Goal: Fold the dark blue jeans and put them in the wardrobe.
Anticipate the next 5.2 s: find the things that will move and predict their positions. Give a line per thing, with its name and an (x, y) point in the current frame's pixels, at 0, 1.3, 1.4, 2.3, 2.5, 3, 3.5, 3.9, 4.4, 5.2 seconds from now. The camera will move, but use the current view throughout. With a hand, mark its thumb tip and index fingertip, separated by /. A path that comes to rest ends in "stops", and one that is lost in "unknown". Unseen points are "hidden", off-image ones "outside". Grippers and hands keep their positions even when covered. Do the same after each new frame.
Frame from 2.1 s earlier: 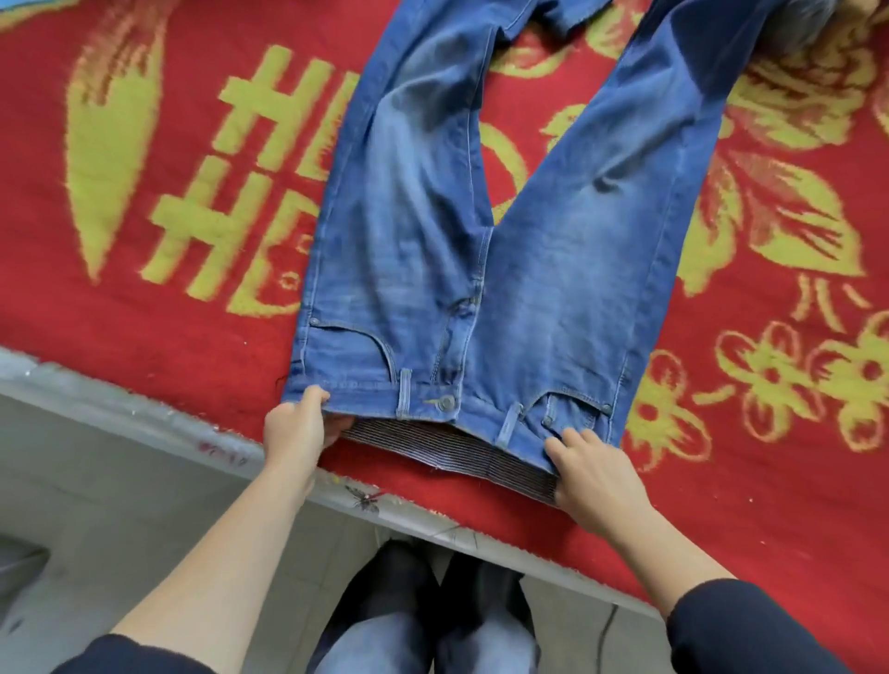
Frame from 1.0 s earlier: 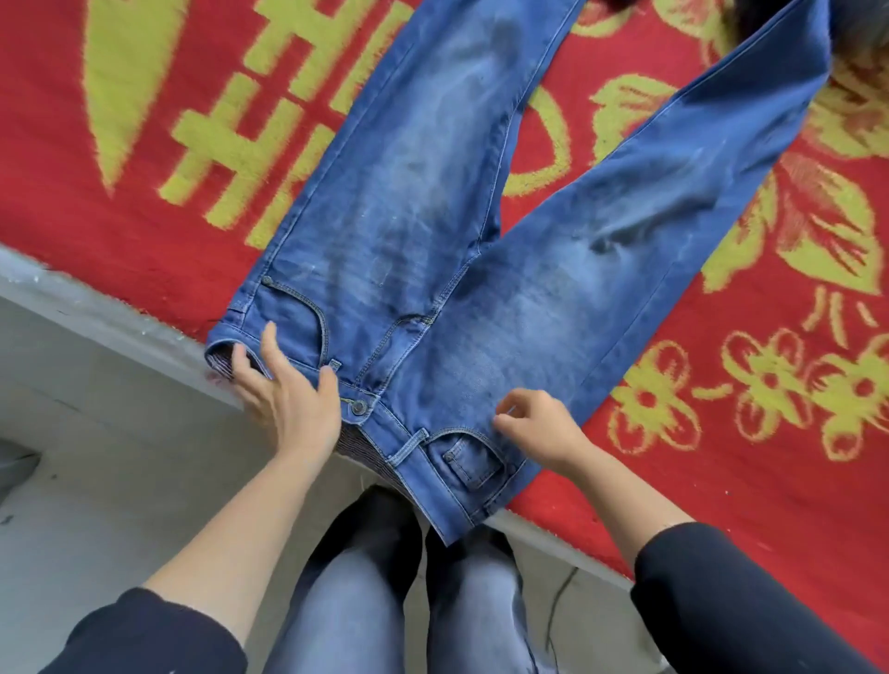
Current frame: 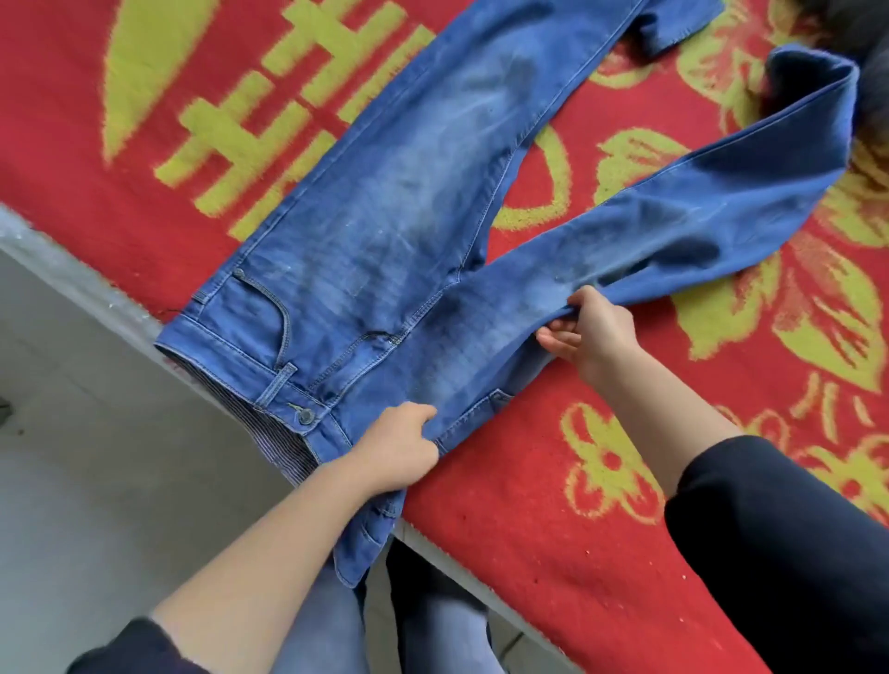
dark blue jeans: (458, 285) (397, 195) (410, 194) (447, 174) (441, 180) (426, 179) (436, 239) (469, 241) (484, 222) (485, 213)
left hand: (414, 446)/(422, 444) (219, 231)/(219, 231) (264, 223)/(261, 189) (381, 103)/(363, 128) (388, 108)/(375, 128) (358, 108)/(344, 116) (355, 215)/(354, 221) (474, 102)/(470, 119) (525, 66)/(538, 31) (504, 91)/(513, 84)
right hand: (564, 306)/(558, 312) (413, 205)/(418, 198) (455, 194)/(459, 199) (520, 79)/(548, 54) (547, 96)/(564, 122) (506, 104)/(541, 128) (489, 282)/(502, 298) (631, 142)/(642, 155) (613, 52)/(630, 47) (670, 63)/(676, 77)

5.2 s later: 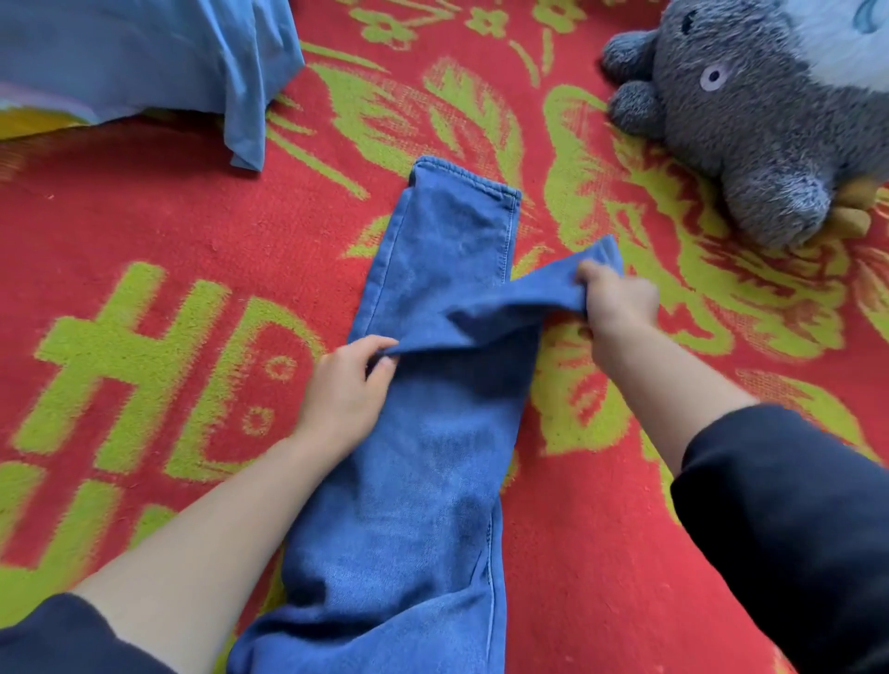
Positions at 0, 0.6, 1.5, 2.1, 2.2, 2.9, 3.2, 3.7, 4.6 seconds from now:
dark blue jeans: (417, 493) (403, 497) (369, 398) (293, 556) (285, 578) outside outside outside (388, 489)
left hand: (387, 354)/(395, 335) (374, 406)/(364, 378) (388, 418)/(375, 359) outside/(100, 658) outside outside outside outside (346, 449)/(324, 379)
right hand: (568, 274)/(581, 287) (456, 295)/(480, 303) (435, 359)/(455, 309) outside/(415, 602) outside/(433, 661) outside outside outside (431, 521)/(449, 447)

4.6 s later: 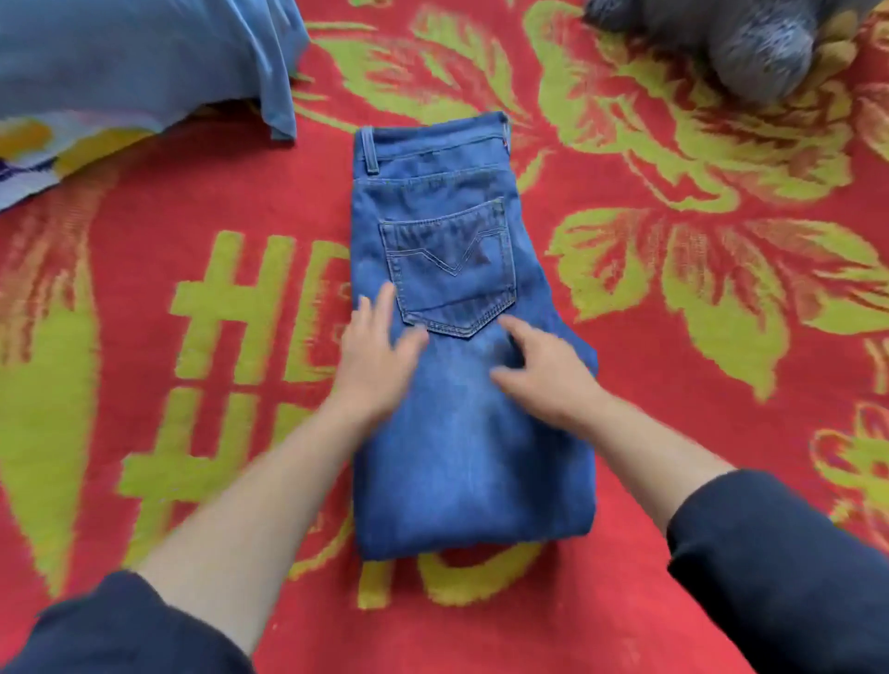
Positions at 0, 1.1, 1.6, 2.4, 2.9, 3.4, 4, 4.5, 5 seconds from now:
dark blue jeans: (456, 354) (482, 432) outside (511, 563) (506, 568) (518, 645) outside outside outside
left hand: (418, 325)/(388, 281) (415, 592)/(425, 603) outside (404, 465)/(411, 427) (463, 474)/(428, 405) (444, 583)/(428, 528) outside outside unknown
right hand: (495, 371)/(497, 319) (581, 570)/(600, 568) outside (543, 434)/(524, 416) (502, 469)/(478, 379) (500, 555)/(492, 494) outside outside outside

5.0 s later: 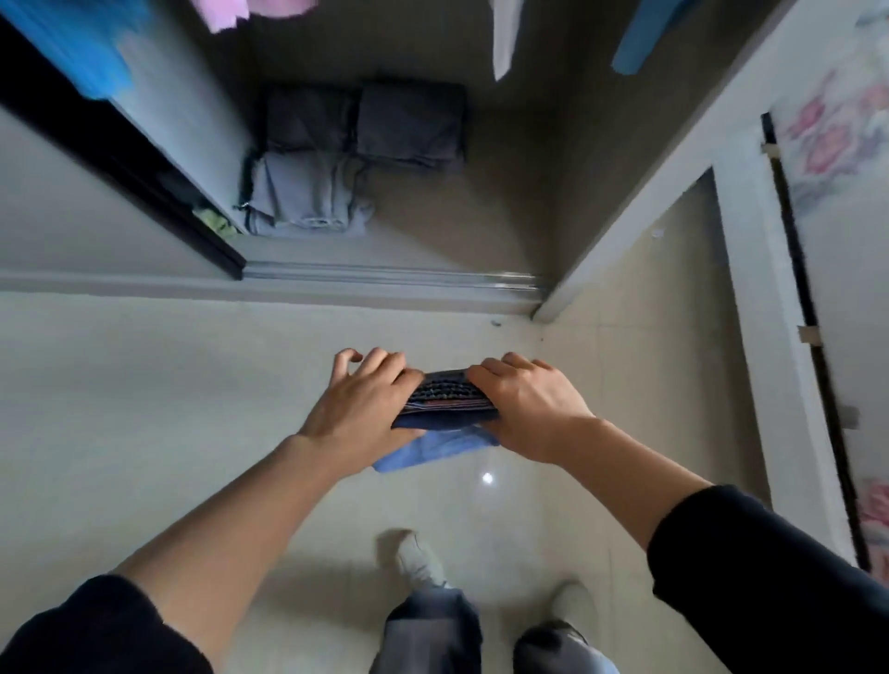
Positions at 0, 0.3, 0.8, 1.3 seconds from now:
dark blue jeans: (444, 414) (402, 324) (405, 197) (415, 200)
left hand: (425, 420)/(421, 382) (369, 318)/(380, 295) (378, 201)/(385, 181) (384, 245)/(395, 235)
right hand: (474, 412)/(460, 372) (428, 320)/(421, 292) (428, 200)/(419, 177) (444, 254)/(430, 239)

